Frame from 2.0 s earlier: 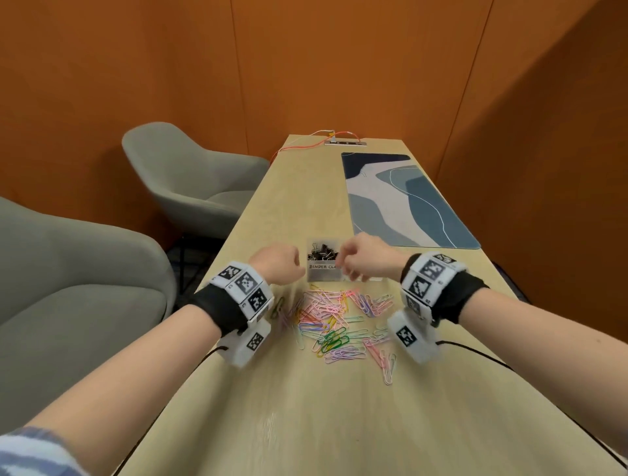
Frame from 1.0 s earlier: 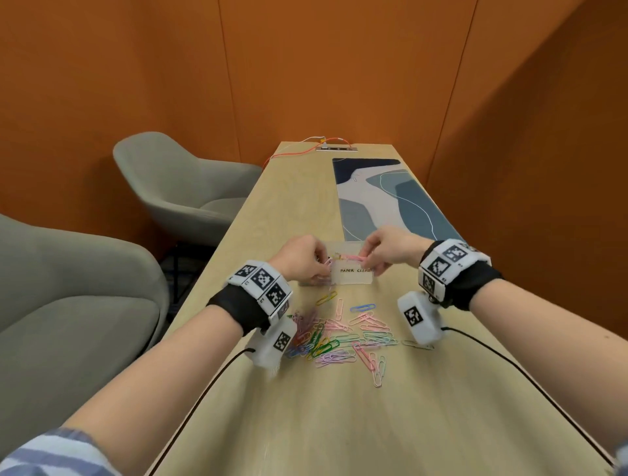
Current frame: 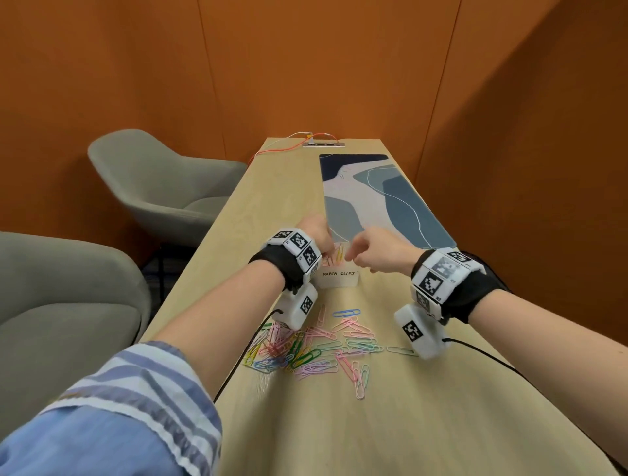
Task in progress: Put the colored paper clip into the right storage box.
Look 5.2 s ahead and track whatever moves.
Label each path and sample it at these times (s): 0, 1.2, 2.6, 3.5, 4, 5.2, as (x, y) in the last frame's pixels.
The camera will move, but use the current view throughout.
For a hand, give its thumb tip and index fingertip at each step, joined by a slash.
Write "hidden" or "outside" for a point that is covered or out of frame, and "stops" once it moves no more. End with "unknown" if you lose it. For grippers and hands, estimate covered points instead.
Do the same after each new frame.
small bunch of pink and blue paper clips: (346, 314) (361, 301) (334, 265) hidden hidden hidden
bunch of pink and purple paper clips: hidden hidden hidden (276, 338) (284, 339) (325, 232)
bunch of pink paper clips: (350, 370) (350, 370) (350, 370) (350, 370) hidden (360, 314)
left hand: (333, 251)/(329, 249) (313, 308)/(323, 305) (336, 239)/(336, 237) (293, 318)/(297, 306) (284, 335)/(309, 319) (324, 234)/(325, 223)
right hand: (361, 257)/(345, 263) (352, 298)/(351, 294) (363, 330)/(358, 326) (345, 249)/(341, 250) (340, 350)/(325, 330) (366, 312)/(358, 301)

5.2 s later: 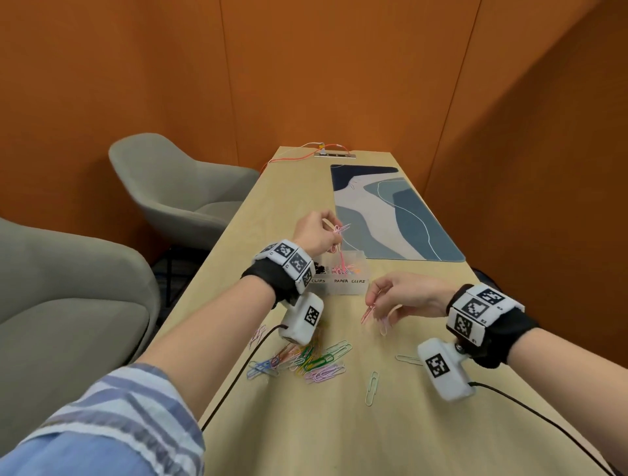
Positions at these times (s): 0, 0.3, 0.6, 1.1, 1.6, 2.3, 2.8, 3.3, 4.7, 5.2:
bunch of pink and purple paper clips: (339, 238) (341, 267) (341, 267) hidden hidden hidden hidden hidden hidden hidden
bunch of pink paper clips: (373, 317) (376, 257) (350, 254) (342, 271) (342, 271) (342, 271) hidden hidden hidden hidden
small bunch of mixed-color paper clips: hidden hidden hidden (308, 338) (319, 333) (354, 252) (346, 268) hidden hidden hidden
bunch of green and yellow paper clips: hidden hidden hidden hidden hidden (319, 350) (319, 350) (319, 350) (327, 282) (351, 246)
small bunch of green paper clips: hidden hidden hidden hidden hidden (344, 358) (344, 358) (336, 354) (350, 246) hidden
left hand: (338, 240)/(340, 229) (342, 253)/(344, 250) (325, 240)/(331, 242) (292, 336)/(273, 318) (291, 330)/(292, 321) (320, 260)/(324, 257) (338, 250)/(345, 254) (260, 385)/(272, 337) (319, 288)/(317, 281) (345, 256)/(344, 252)
right hand: (377, 317)/(370, 306) (377, 259)/(372, 248) (358, 251)/(353, 245) (310, 330)/(302, 312) (336, 328)/(326, 325) (357, 258)/(357, 254) (410, 343)/(406, 337) (349, 376)/(347, 359) (359, 253)/(360, 254) (374, 295)/(364, 297)

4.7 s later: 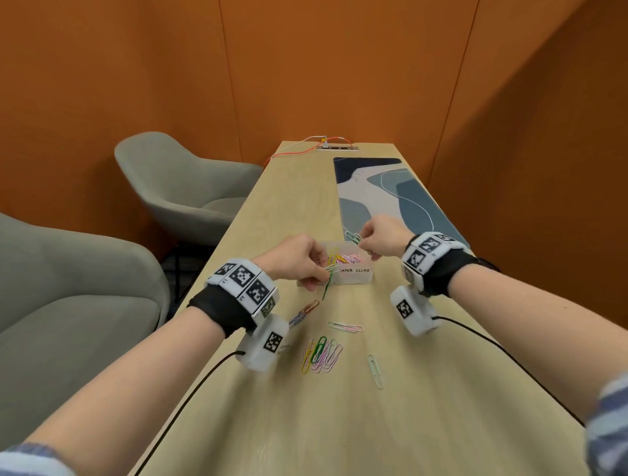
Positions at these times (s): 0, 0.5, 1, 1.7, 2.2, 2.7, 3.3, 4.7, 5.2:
bunch of green and yellow paper clips: (331, 272) (354, 236) (348, 259) (348, 259) (348, 259) hidden hidden hidden hidden
bunch of purple and green paper clips: (325, 354) (325, 354) (320, 352) (332, 359) (340, 332) (348, 257) hidden hidden hidden
small bunch of blue and red paper clips: (304, 313) (304, 313) (304, 313) (299, 326) (296, 332) (309, 310) (348, 258) (348, 258) hidden
small bunch of yellow and mint paper clips: (308, 357) (308, 357) (308, 357) (308, 357) (308, 357) (308, 357) (308, 357) (308, 345) (348, 258)
left hand: (324, 278)/(321, 271) (348, 247)/(348, 243) (320, 285)/(316, 281) (307, 324)/(326, 301) (300, 307)/(314, 308) (316, 294)/(327, 292) (348, 235)/(353, 235) (283, 344)/(299, 339) (335, 267)/(339, 260)
right hand: (362, 243)/(363, 244) (378, 284)/(368, 286) (318, 368)/(322, 343) (354, 352)/(339, 347) (351, 332)/(352, 334) (360, 250)/(360, 252) (372, 386)/(353, 349) (378, 346)/(375, 345) (381, 341)/(387, 343)

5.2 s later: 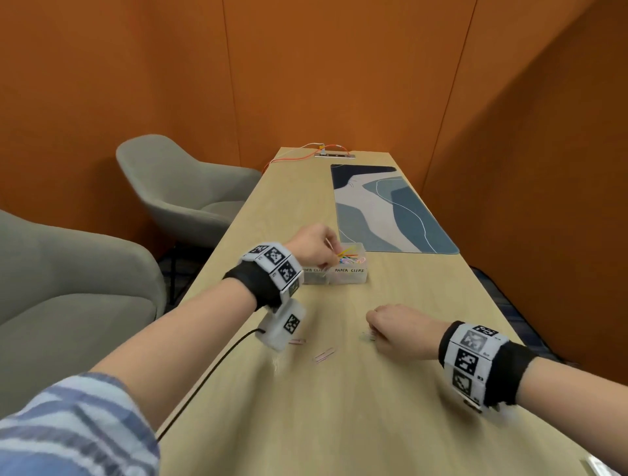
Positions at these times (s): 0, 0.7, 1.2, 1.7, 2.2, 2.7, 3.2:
small bunch of pale paper clips: (370, 337) (351, 238) hidden hidden hidden hidden hidden
mint green paper clip: (369, 362) (369, 362) hidden hidden hidden (349, 242) hidden
pink paper clip: (325, 354) (325, 354) hidden hidden hidden hidden (345, 246)
left hand: (333, 264)/(337, 257) (314, 286)/(307, 286) (322, 349)/(298, 326) (286, 326)/(292, 326) (287, 317)/(293, 310) (284, 313)/(291, 318) (337, 244)/(343, 241)
right hand: (376, 333)/(381, 335) (358, 235)/(356, 243) (370, 330)/(373, 322) (368, 332)/(365, 323) (375, 320)/(366, 318) (367, 242)/(351, 243) (384, 280)/(371, 279)

